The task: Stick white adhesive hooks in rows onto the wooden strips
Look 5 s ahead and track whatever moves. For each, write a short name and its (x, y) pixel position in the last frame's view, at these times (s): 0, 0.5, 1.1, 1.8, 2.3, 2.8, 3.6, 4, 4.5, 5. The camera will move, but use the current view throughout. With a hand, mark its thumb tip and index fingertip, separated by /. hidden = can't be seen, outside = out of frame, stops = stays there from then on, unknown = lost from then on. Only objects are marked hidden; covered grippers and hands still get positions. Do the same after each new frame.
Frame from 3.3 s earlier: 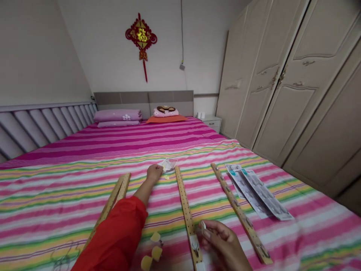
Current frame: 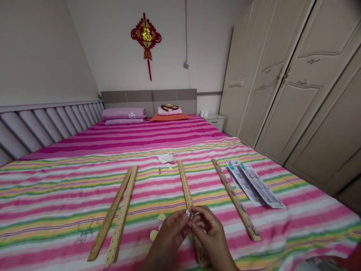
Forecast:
white adhesive hook: (189, 214) (190, 214) (197, 206) (192, 207) stops
left hand: (189, 214)/(192, 213) (189, 206)/(193, 214) (190, 204)/(192, 210) (186, 207)/(189, 206) (185, 208)/(189, 204) (185, 208)/(189, 203) (185, 209)/(189, 204) (163, 217)/(164, 212) (164, 216)/(166, 210) (163, 218)/(169, 212)
right hand: (188, 221)/(191, 209) (189, 220)/(189, 211) (197, 208)/(197, 207) (193, 207)/(195, 212) (192, 205)/(194, 209) (192, 205)/(193, 209) (191, 205)/(193, 207) (201, 214)/(199, 217) (194, 229)/(191, 233) (188, 236)/(186, 242)

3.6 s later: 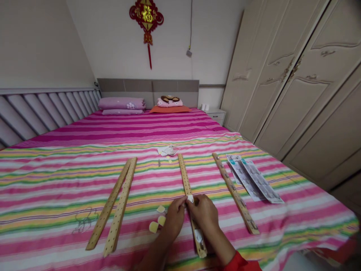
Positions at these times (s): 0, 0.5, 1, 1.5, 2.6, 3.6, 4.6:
white adhesive hook: (161, 209) (161, 210) (161, 208) (163, 207) (189, 236) (189, 240) (188, 239)
left hand: (184, 202)/(188, 197) (162, 210)/(163, 204) (163, 208)/(165, 203) (162, 210)/(168, 204) (186, 243)/(191, 226) (190, 241)/(188, 234) (189, 238)/(185, 234)
right hand: (191, 198)/(193, 200) (202, 208)/(199, 211) (194, 222)/(191, 226) (188, 229)/(185, 235) (191, 243)/(186, 226) (193, 251)/(190, 232) (192, 251)/(187, 232)

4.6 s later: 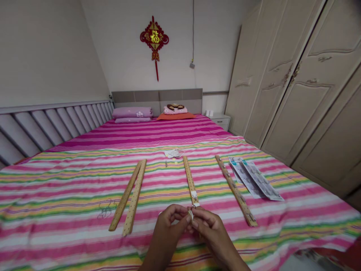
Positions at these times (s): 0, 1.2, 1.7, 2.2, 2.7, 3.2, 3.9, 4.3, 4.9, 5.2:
white adhesive hook: (191, 215) (190, 214) (189, 217) (189, 210) (192, 206) (196, 202) (203, 194) (206, 188) (200, 184) (201, 185)
yellow backing paper: hidden hidden hidden (188, 210) (188, 210) (170, 200) (167, 162) (166, 156) (178, 176) (178, 176)
left hand: (191, 215)/(189, 214) (187, 217)/(190, 224) (186, 221)/(188, 227) (188, 215)/(186, 216) (189, 211)/(187, 213) (169, 201)/(167, 204) (168, 158)/(168, 160) (168, 152)/(167, 151) (171, 162)/(171, 164) (172, 166)/(171, 166)
right hand: (193, 222)/(189, 210) (191, 223)/(191, 210) (190, 225)/(190, 212) (190, 216)/(188, 205) (194, 210)/(191, 202) (198, 203)/(197, 197) (205, 196)/(204, 191) (208, 189)/(206, 186) (203, 183)/(205, 189) (204, 185)/(206, 190)

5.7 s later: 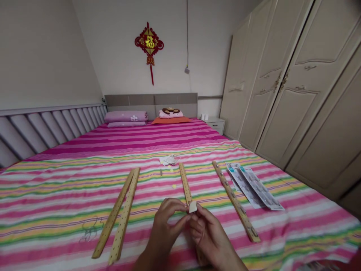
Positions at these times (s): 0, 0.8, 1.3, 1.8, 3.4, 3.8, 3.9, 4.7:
white adhesive hook: (193, 207) (188, 206) (190, 192) (189, 191) hidden (188, 197) (188, 197) (190, 202)
left hand: (187, 216)/(187, 212) (184, 208)/(185, 208) (190, 190)/(187, 192) (186, 185)/(187, 189) unknown
right hand: (197, 206)/(196, 209) (193, 206)/(189, 208) (195, 194)/(194, 194) (192, 189)/(193, 194) unknown

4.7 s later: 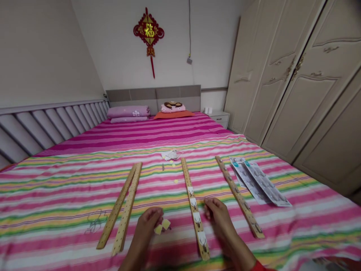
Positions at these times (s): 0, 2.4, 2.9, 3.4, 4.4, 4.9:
white adhesive hook: (166, 224) (168, 228) (164, 212) (180, 232) (188, 237) (186, 249)
perforated wooden strip: (192, 198) hidden (193, 216) stops
left hand: (163, 208)/(163, 211) (167, 232)/(174, 222) (167, 209)/(168, 208) (177, 221)/(180, 221) (181, 230)/(181, 228) (182, 238)/(184, 245)

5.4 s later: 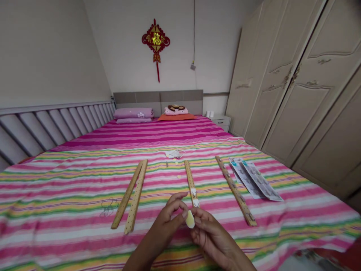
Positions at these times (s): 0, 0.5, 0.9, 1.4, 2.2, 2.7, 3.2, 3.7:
white adhesive hook: (190, 219) (192, 213) (193, 211) (193, 210) (194, 210) (193, 211) stops
left hand: (187, 210)/(190, 217) (188, 216)/(194, 213) (190, 219)/(197, 217) (189, 217)/(196, 217) (188, 216)/(196, 218) (190, 217)/(194, 221) (186, 219)/(191, 223) (187, 218)/(190, 221)
right hand: (193, 220)/(189, 212) (194, 215)/(191, 202) (195, 216)/(193, 204) (194, 217)/(195, 203) (196, 216)/(195, 203) (195, 217)/(196, 205) (194, 218)/(193, 206) (192, 219)/(190, 207)

